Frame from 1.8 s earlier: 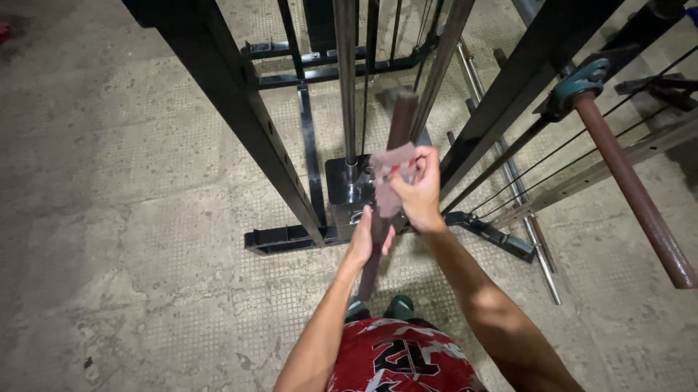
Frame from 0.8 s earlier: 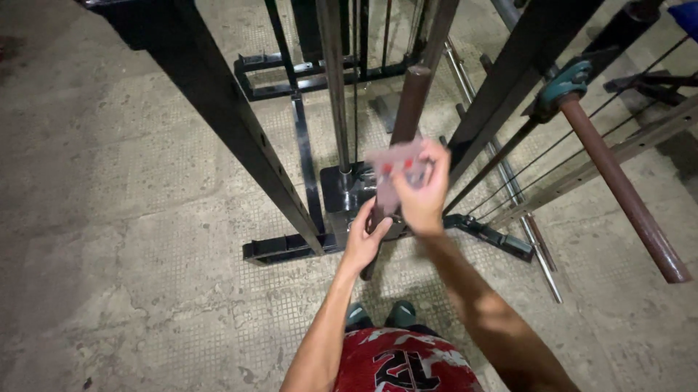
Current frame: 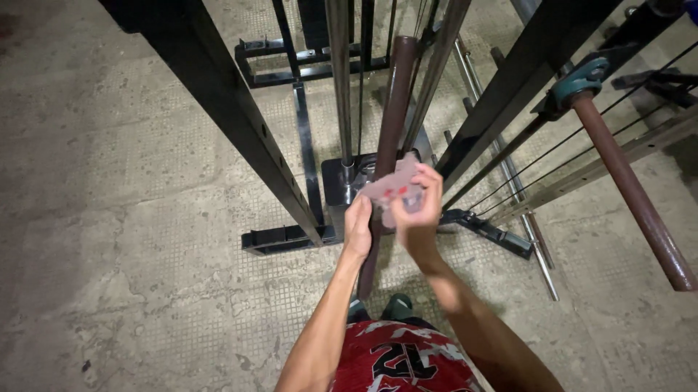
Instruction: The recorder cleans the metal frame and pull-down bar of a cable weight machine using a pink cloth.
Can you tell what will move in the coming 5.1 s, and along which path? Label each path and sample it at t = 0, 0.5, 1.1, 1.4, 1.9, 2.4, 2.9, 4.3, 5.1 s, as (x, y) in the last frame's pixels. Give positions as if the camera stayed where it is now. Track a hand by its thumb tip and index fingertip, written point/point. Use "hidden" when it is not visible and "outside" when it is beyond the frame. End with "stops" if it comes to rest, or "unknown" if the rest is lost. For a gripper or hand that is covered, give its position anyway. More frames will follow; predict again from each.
pink cloth: (395, 189) (408, 182) (386, 189) (403, 202) (410, 213) (400, 203) (383, 199) (392, 244) (404, 232)
brown pull-down bar: (381, 198) (378, 195) (384, 192) (378, 187) (376, 189) (379, 192) (378, 201) (381, 189) (360, 209)
left hand: (366, 197)/(383, 188) (358, 197)/(382, 197) (360, 203)/(381, 190) (381, 200)/(385, 188) (373, 196)/(380, 183) (371, 195)/(379, 179) (362, 197)/(375, 189) (353, 201)/(369, 170) (331, 223)/(355, 193)
right hand: (400, 197)/(414, 180) (412, 186)/(421, 170) (387, 196)/(400, 171) (405, 201)/(413, 186) (428, 208)/(421, 198) (399, 198)/(404, 188) (382, 183)/(381, 178) (386, 245)/(390, 215) (392, 244)/(395, 220)

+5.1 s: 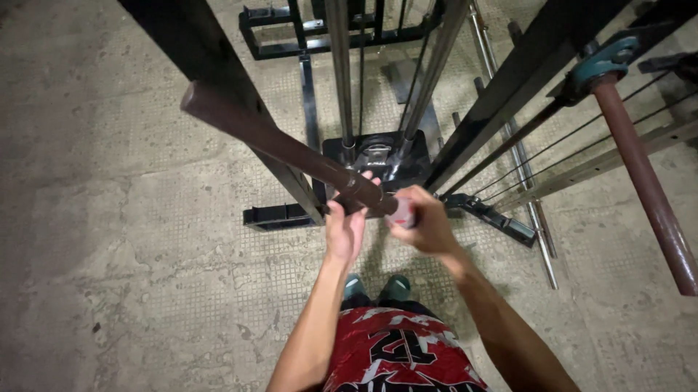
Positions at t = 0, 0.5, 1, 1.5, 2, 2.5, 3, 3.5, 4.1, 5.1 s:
pink cloth: (402, 213) (408, 197) (416, 163) (479, 124) (467, 123) (435, 160) (428, 173) (419, 174) stops
brown pull-down bar: (358, 188) (372, 204) (385, 192) (397, 198) (405, 199) (399, 200) (413, 184) (403, 182) (407, 206) (398, 179)
left hand: (327, 203)/(353, 172) (388, 215)/(377, 183) (400, 202)/(389, 180) (408, 213)/(387, 188) (412, 217)/(393, 192) (400, 220)/(389, 192) (402, 205)/(397, 172) (392, 208)/(396, 178) (404, 209)/(393, 187) (396, 200)/(398, 175)
right hand: (389, 225)/(394, 200) (411, 199)/(406, 190) (416, 181)/(411, 144) (468, 131)/(522, 87) (449, 116)/(488, 88) (423, 149)/(443, 125) (410, 165)/(438, 142) (414, 174)/(415, 148) (407, 160)/(401, 145) (403, 171)/(415, 135)

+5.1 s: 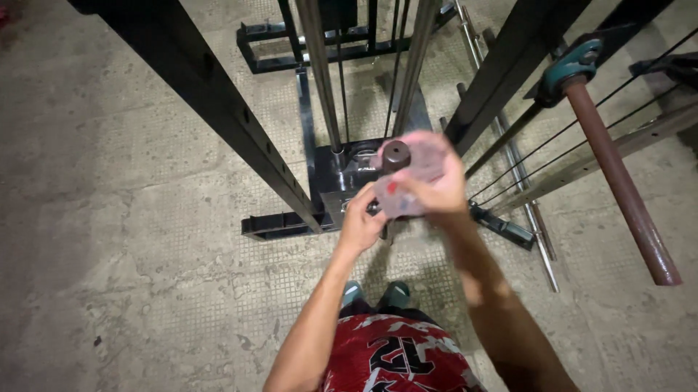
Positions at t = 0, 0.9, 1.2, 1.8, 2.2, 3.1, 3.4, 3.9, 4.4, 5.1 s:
pink cloth: (408, 179) (447, 150) (448, 146) (426, 150) (397, 185) (403, 189) (423, 151) (397, 192) (437, 180) (404, 230)
brown pull-down bar: (390, 185) (400, 208) (402, 200) (399, 199) (388, 192) (392, 188) (399, 188) (388, 186) (400, 211) (381, 232)
left hand: (390, 206)/(392, 181) (408, 241)/(397, 198) (401, 220)/(394, 193) (394, 213)/(398, 193) (382, 207)/(387, 193) (384, 206)/(387, 198) (388, 214)/(387, 203) (378, 212)/(380, 202) (385, 237)/(384, 224) (376, 244)/(371, 232)
right hand: (393, 178)/(404, 141) (436, 129)/(444, 108) (444, 124)/(454, 101) (427, 135)/(420, 111) (387, 175)/(388, 152) (394, 175)/(409, 149) (418, 128)/(418, 110) (387, 178)/(395, 156) (435, 161)/(440, 150) (412, 213)/(413, 211)

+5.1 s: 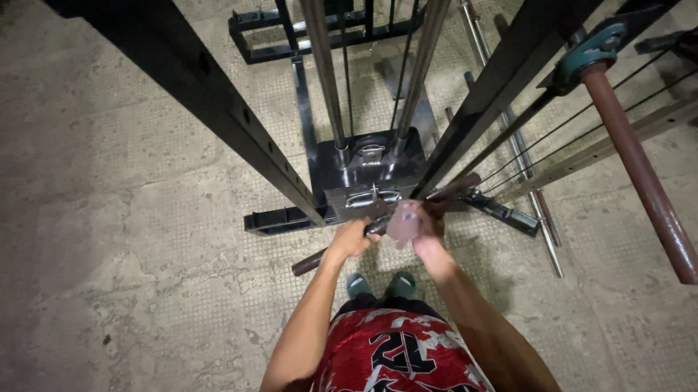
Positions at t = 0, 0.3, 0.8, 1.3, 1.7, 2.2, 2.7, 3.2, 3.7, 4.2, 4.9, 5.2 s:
pink cloth: (407, 222) (404, 230) (401, 230) (402, 232) (403, 234) (408, 244) (394, 224) (389, 204) (400, 184) stops
left hand: (379, 237)/(373, 225) (378, 240)/(373, 229) (373, 237)/(374, 226) (372, 238)/(374, 225) (374, 238)/(373, 227) (369, 228)/(369, 215) (383, 204)/(383, 198) (385, 207)/(381, 195) (384, 193)/(379, 173) (395, 216)/(388, 180) (399, 214)/(395, 180) (396, 216)/(394, 182)
right hand: (414, 205)/(415, 202) (412, 212)/(412, 210) (411, 215)/(415, 214) (410, 217)/(412, 214) (411, 220)/(410, 217) (416, 223)/(411, 215) (409, 212)/(398, 201) (394, 204)/(398, 192) (402, 201)/(405, 172) (396, 214)/(393, 181) (399, 203)/(401, 172) (398, 207)/(399, 175)

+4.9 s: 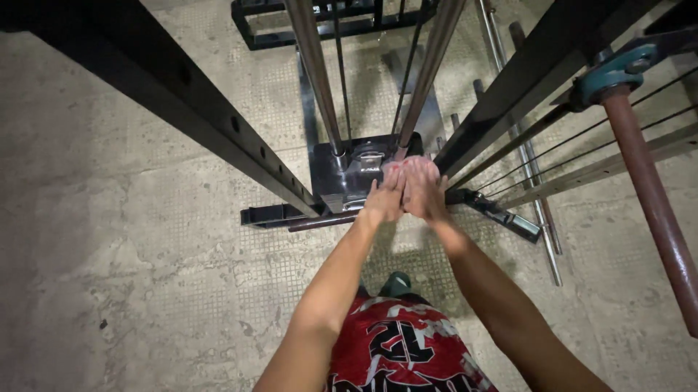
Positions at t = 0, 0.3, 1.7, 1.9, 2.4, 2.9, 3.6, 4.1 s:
pink cloth: (409, 171) (407, 174) (537, 84) (559, 62) (544, 55) (553, 56) (554, 63) (546, 63)
left hand: (403, 210)/(400, 174) (400, 211)/(399, 176) (519, 99)/(529, 83) (542, 77)/(549, 61) (524, 55)/(525, 40) (533, 65)/(542, 33) (527, 80)/(538, 49) (522, 79)/(531, 43)
right hand: (404, 197)/(407, 166) (403, 202)/(405, 169) (529, 114)/(541, 89) (549, 96)/(567, 65) (524, 98)/(554, 54) (526, 105)/(564, 58) (526, 104)/(547, 73) (514, 107)/(536, 70)

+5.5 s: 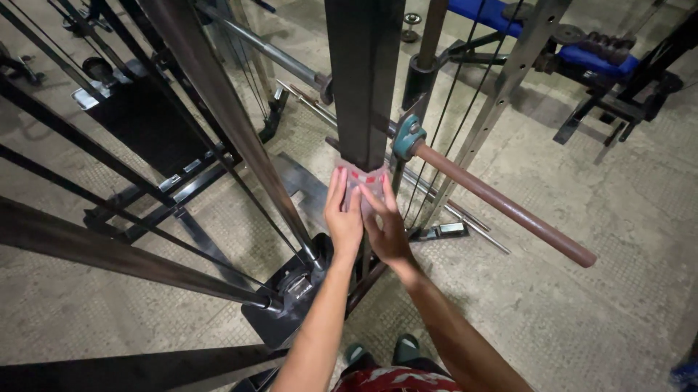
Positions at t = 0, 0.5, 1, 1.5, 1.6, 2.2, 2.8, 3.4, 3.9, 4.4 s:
pink cloth: (363, 183) (367, 182) (366, 186) (366, 201) (366, 199) (367, 194) (366, 206) (363, 215) (361, 224) (359, 228)
left hand: (357, 189)/(345, 169) (360, 188)/(347, 169) (362, 192)/(350, 172) (364, 204)/(352, 193) (364, 203)/(351, 190) (363, 206)/(352, 188) (358, 216)/(352, 201) (357, 222)/(349, 208) (360, 236)/(348, 216) (362, 234)/(350, 217)
right hand: (366, 210)/(363, 184) (367, 211)/(365, 183) (374, 212)/(368, 185) (379, 222)/(370, 200) (378, 223)/(370, 199) (374, 223)/(377, 193) (378, 233)/(370, 212) (375, 236)/(366, 217) (372, 239)/(364, 226) (369, 249)/(363, 230)

